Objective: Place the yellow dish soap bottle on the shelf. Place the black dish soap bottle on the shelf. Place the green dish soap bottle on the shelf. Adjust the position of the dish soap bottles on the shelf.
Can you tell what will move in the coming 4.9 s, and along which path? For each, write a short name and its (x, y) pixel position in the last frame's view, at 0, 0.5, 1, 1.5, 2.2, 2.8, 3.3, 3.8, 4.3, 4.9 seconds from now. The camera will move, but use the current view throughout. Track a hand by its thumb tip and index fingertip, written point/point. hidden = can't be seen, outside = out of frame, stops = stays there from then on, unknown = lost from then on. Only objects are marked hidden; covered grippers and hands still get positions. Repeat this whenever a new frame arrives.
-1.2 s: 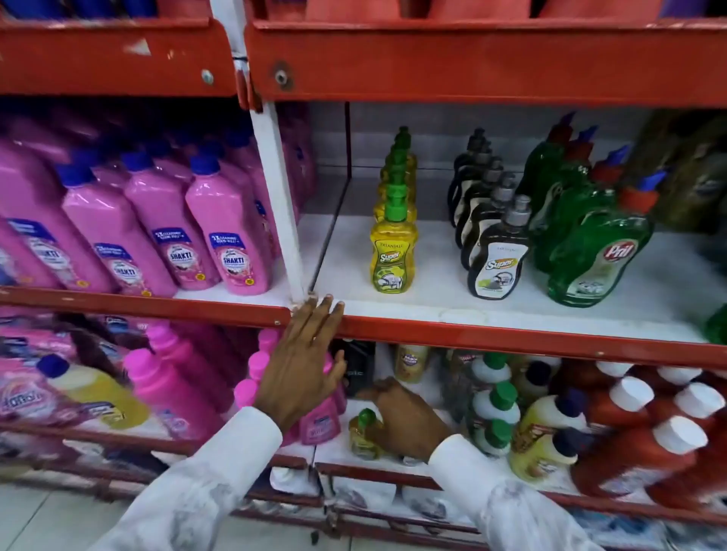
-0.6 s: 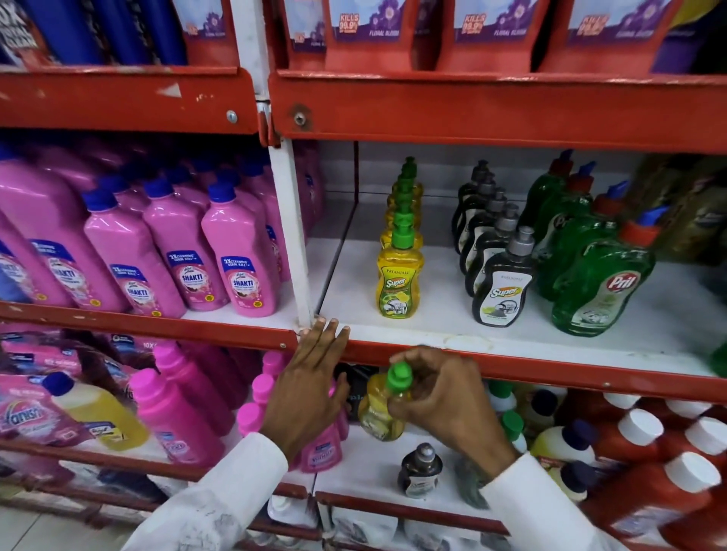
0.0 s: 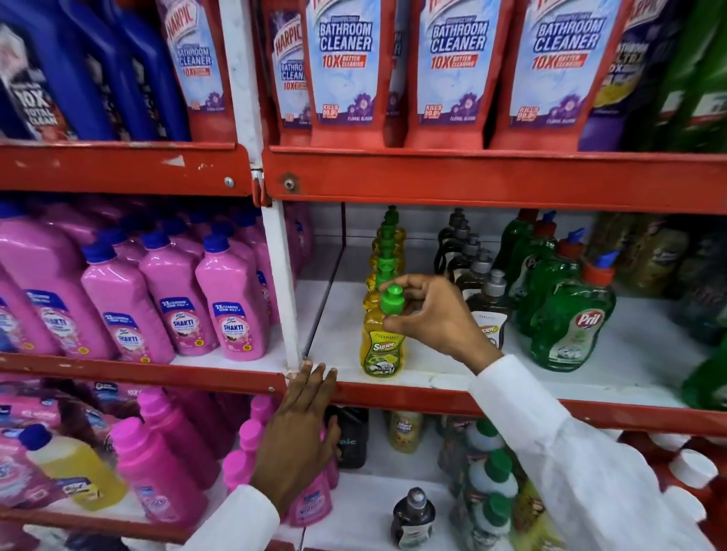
black dish soap bottle: (412, 521) (412, 521) (412, 521) (435, 508) (504, 345) (489, 344) stops
green Pril dish soap bottle: (710, 381) (710, 381) (710, 381) (710, 381) (710, 381) (710, 381) outside (668, 351) (605, 347) (595, 345)
left hand: (333, 420)/(331, 373) (360, 426)/(353, 380) (403, 420)/(411, 384) (406, 415)/(412, 384) (435, 429)/(439, 383) (460, 436)/(457, 390) (477, 422)/(467, 392) (471, 427)/(465, 392) (546, 406)/(546, 365) (582, 383)/(551, 349)
right hand: (382, 327)/(379, 294) (391, 326)/(391, 294) (420, 506)/(419, 476) (432, 495)/(437, 471) (503, 320)/(517, 292) (522, 349)/(541, 315) (705, 367)/outside (596, 355)/(650, 343) (588, 389)/(618, 345) (604, 390)/(603, 363)

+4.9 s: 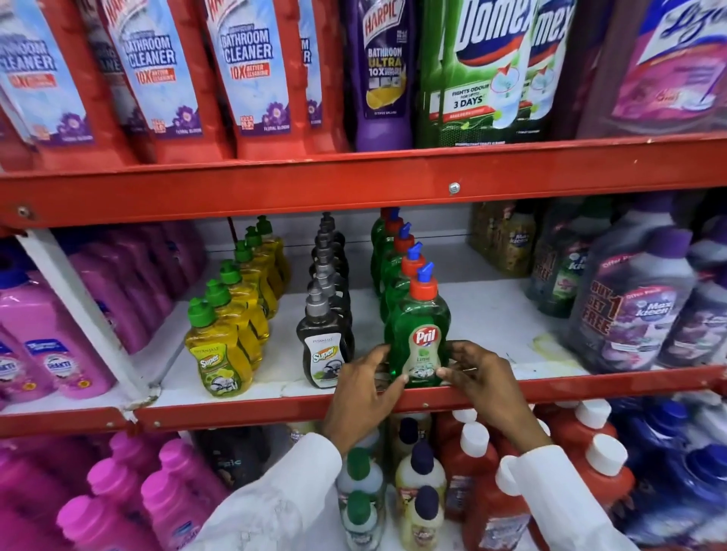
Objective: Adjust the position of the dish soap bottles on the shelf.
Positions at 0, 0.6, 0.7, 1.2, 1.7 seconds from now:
left hand: (409, 373)/(392, 342) (319, 375)/(307, 349) (318, 374)/(312, 352) (318, 380)/(312, 349) (209, 390)/(207, 365)
right hand: (439, 375)/(439, 349) (337, 372)/(340, 341) (342, 369)/(342, 342) (341, 372)/(351, 352) (230, 385)/(227, 354)

